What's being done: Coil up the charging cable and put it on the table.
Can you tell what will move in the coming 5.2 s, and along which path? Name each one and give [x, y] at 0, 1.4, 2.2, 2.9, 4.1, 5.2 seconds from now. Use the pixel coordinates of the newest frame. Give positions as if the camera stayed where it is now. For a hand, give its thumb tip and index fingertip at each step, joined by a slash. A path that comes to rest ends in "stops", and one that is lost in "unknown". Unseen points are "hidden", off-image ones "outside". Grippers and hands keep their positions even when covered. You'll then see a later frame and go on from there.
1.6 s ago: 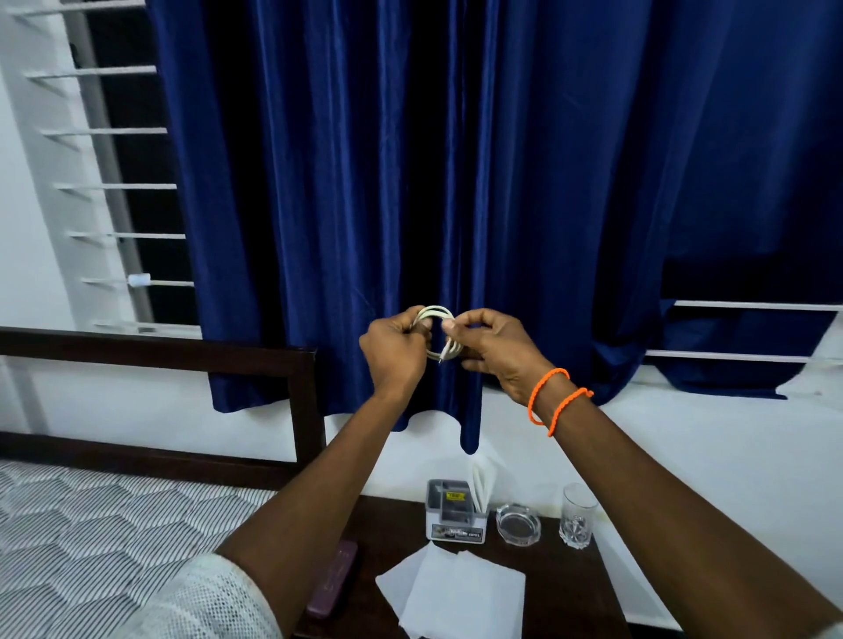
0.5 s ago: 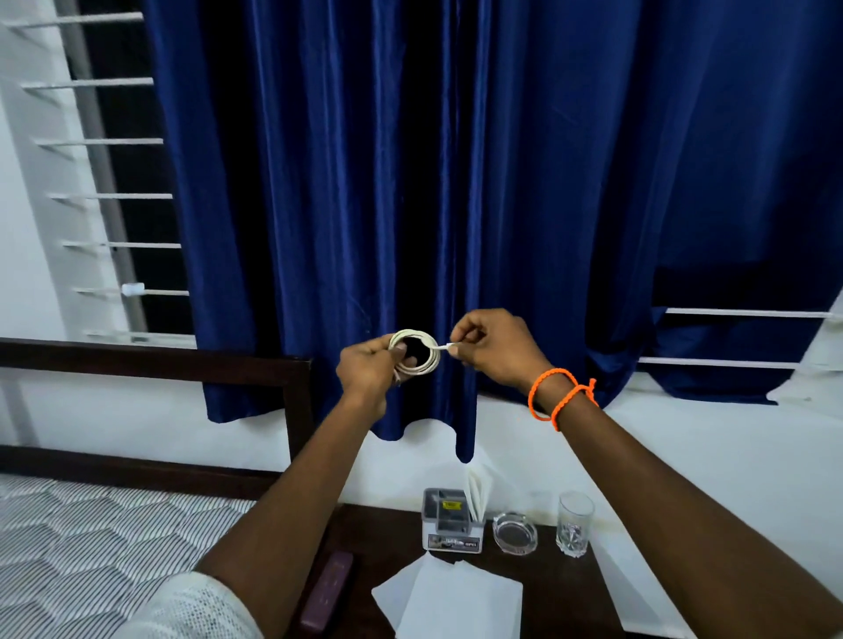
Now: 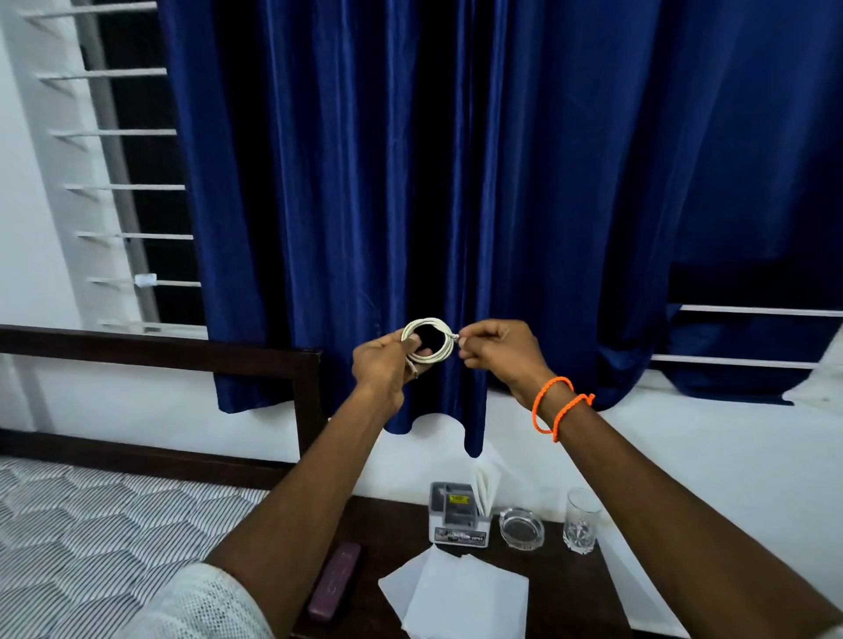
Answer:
coiled white charging cable: [428, 341] [451, 343] [432, 356] [403, 431] [382, 510] [381, 514]
left hand: [418, 344]/[420, 339] [452, 340]/[424, 343] [438, 356]/[441, 353] [397, 435]/[400, 438] [372, 509]/[372, 507] [392, 532]/[393, 531]
right hand: [462, 345]/[460, 342] [461, 354]/[470, 351] [445, 360]/[452, 357] [410, 431]/[426, 431] [392, 509]/[394, 513] [421, 529]/[425, 530]

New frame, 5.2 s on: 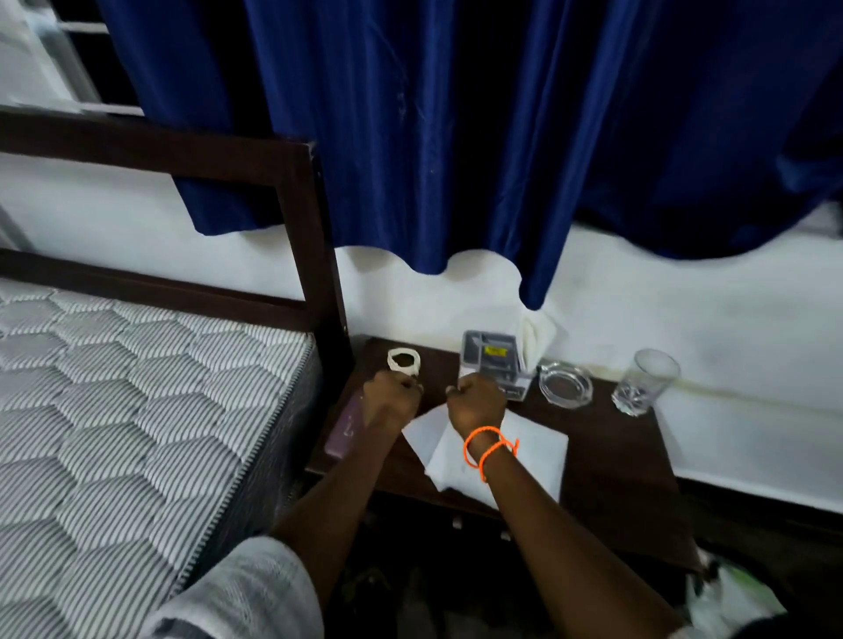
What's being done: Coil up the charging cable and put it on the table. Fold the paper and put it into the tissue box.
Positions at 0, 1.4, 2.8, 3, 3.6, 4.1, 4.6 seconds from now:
stack of white paper napkins: [501, 456] [500, 457] [499, 449] [495, 445] [488, 436] [487, 443] [479, 439]
left hand: [419, 387]/[419, 385] [491, 463]/[482, 443] [504, 411]/[513, 428] [485, 410]/[494, 428] [447, 392]/[482, 405] [452, 396]/[481, 411] [436, 393]/[468, 407]
right hand: [454, 386]/[457, 386] [535, 479]/[547, 486] [514, 444]/[506, 433] [520, 442]/[526, 435] [527, 442]/[532, 435] [530, 432]/[532, 426] [518, 446]/[523, 445]

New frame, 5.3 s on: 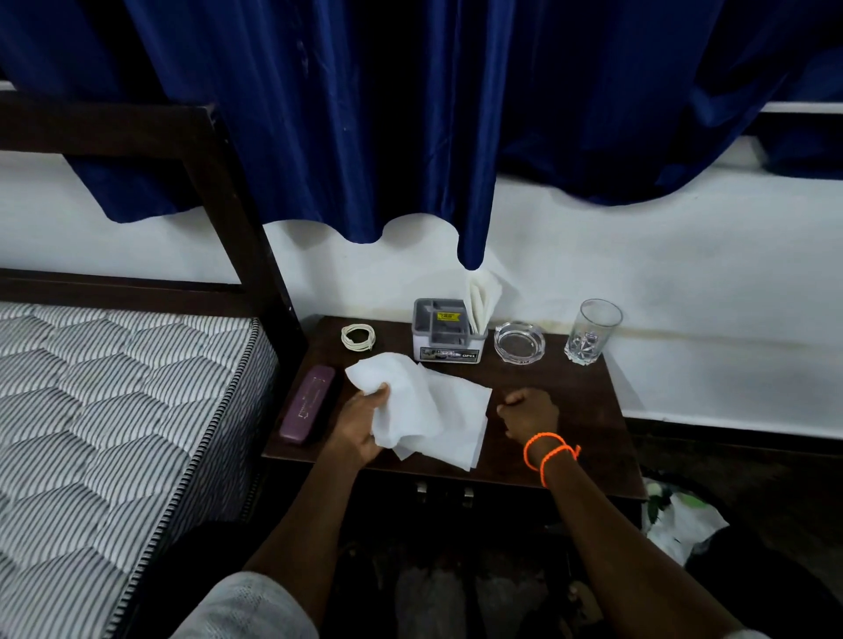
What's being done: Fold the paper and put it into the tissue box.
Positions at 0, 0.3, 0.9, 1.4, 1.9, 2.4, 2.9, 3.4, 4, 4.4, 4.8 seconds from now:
stack of white paper napkins: [411, 403] [410, 411] [405, 404] [468, 403] [484, 407] [479, 404] [471, 406] [468, 413] [478, 408] [477, 408] [475, 398]
left hand: [386, 387]/[394, 384] [384, 398]/[390, 395] [393, 385]/[400, 387] [439, 367]/[442, 382] [434, 414]/[408, 394] [432, 391]/[429, 388] [435, 395]/[442, 388] [442, 398]/[440, 404] [423, 416]/[402, 407] [425, 401]/[429, 395] [419, 418]/[433, 392]
right hand: [501, 410]/[503, 405] [471, 397]/[493, 397] [465, 378]/[485, 381] [487, 399]/[487, 388] [508, 412]/[505, 403] [499, 406]/[494, 397] [487, 398]/[478, 394] [487, 408]/[487, 396] [507, 414]/[509, 410] [503, 408]/[502, 401] [495, 393]/[489, 388]

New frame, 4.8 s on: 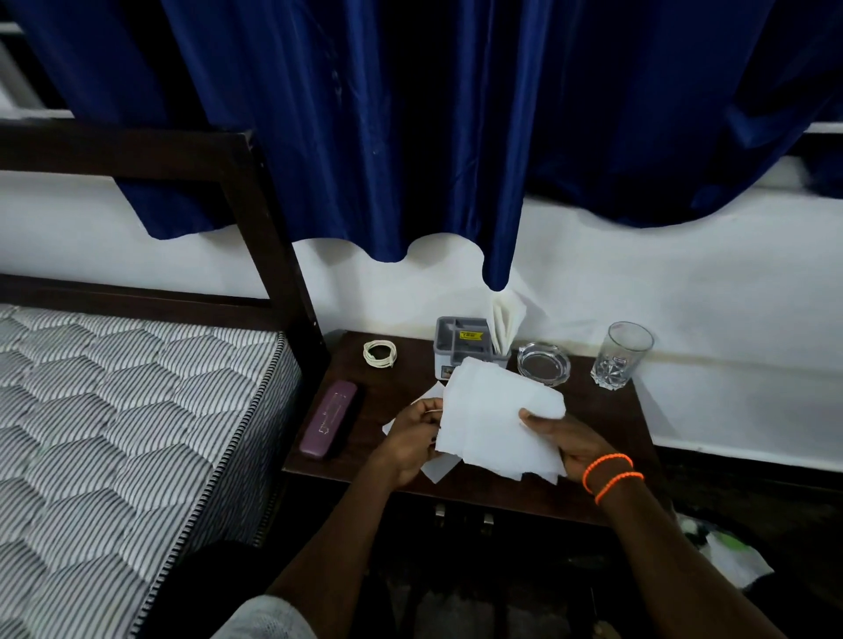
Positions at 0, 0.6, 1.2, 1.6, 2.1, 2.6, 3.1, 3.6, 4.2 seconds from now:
stack of white paper napkins: [497, 420] [468, 427] [438, 424] [434, 432] [436, 429] [463, 404] [472, 434] [466, 403] [471, 400]
left hand: [439, 438]/[454, 413] [397, 384]/[425, 414] [422, 424]/[399, 435] [416, 446]/[393, 436] [418, 442]/[396, 438] [388, 362]/[439, 375] [456, 417]/[451, 403] [458, 418]/[445, 392] [458, 396]/[421, 366]
right hand: [518, 416]/[512, 410] [489, 428]/[483, 410] [440, 406]/[457, 369] [435, 417]/[460, 388] [436, 417]/[437, 388] [470, 385]/[472, 372] [492, 418]/[484, 394] [482, 410]/[485, 389] [488, 420]/[486, 388]

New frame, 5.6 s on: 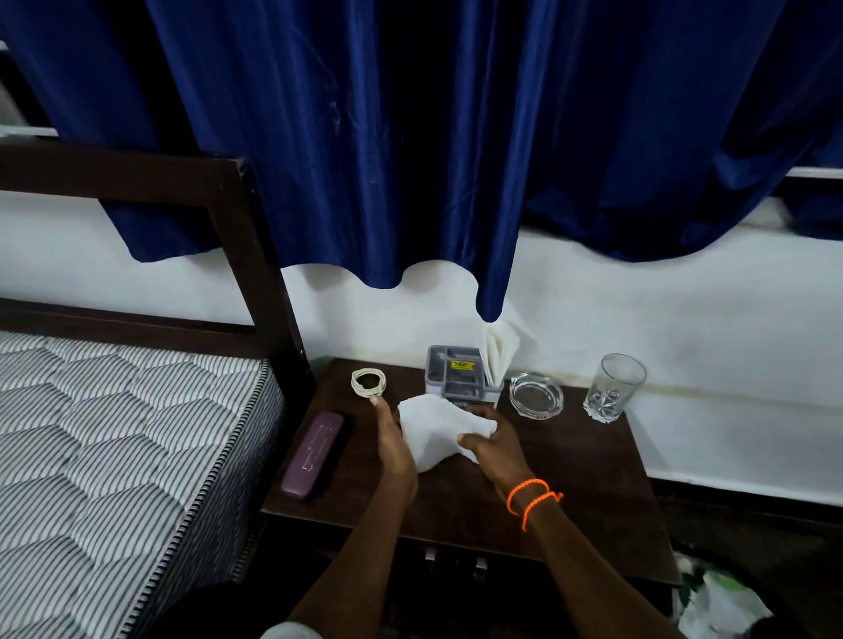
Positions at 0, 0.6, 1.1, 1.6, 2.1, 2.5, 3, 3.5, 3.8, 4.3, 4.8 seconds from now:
stack of white paper napkins: [440, 428] [456, 431] [453, 441] [457, 421] [450, 426] [456, 426] [447, 422] [425, 391] [430, 385] [428, 357] [443, 317]
left hand: [377, 397]/[422, 403] [381, 397]/[425, 404] [380, 397]/[437, 411] [452, 430]/[447, 418] [438, 431]/[438, 418] [439, 440]/[430, 430] [435, 430]/[430, 430] [448, 391]/[450, 396] [430, 380]/[434, 382] [427, 347]/[409, 361] [435, 327]/[428, 334]
right hand: [459, 442]/[462, 416] [468, 442]/[465, 418] [469, 443]/[465, 434] [460, 437]/[466, 413] [465, 442]/[468, 416] [471, 445]/[472, 424] [463, 431]/[471, 419] [431, 431]/[429, 416] [450, 396]/[453, 376] [450, 369]/[449, 352] [435, 363]/[429, 335]

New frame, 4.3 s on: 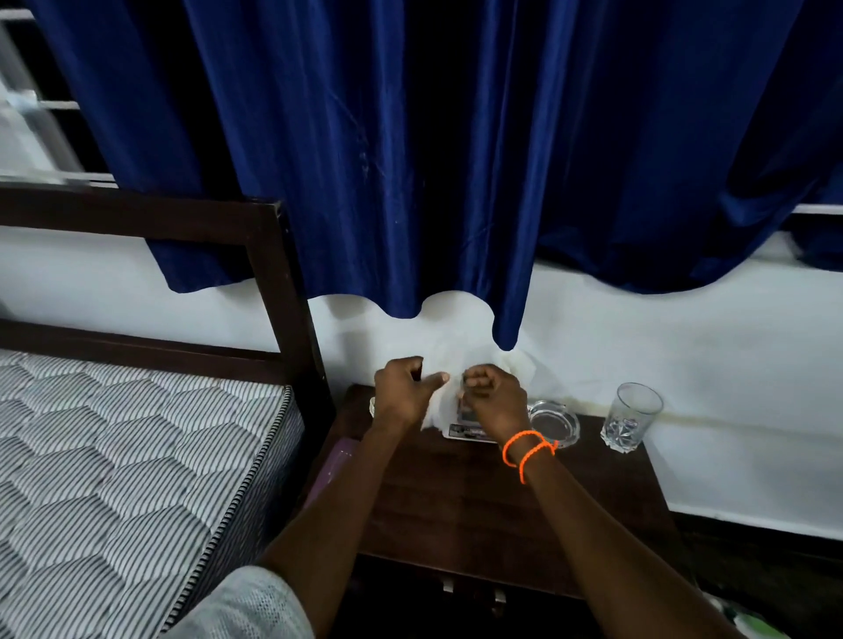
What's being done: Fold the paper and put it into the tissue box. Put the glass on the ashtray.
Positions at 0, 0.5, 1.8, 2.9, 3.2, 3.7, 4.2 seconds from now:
stack of white paper napkins: [445, 385] [460, 346] [462, 355] [448, 375] stops
left hand: [445, 375]/[428, 389] [452, 356]/[445, 362] [463, 350]/[447, 362] [460, 417]/[456, 412] [545, 439]/[545, 434] [624, 426]/[598, 400] [630, 431]/[617, 396]
right hand: [467, 397]/[466, 380] [452, 391]/[446, 364] [451, 399]/[459, 391] [502, 423]/[505, 415] [576, 449]/[580, 441] [622, 436]/[654, 430] [622, 432]/[644, 409]

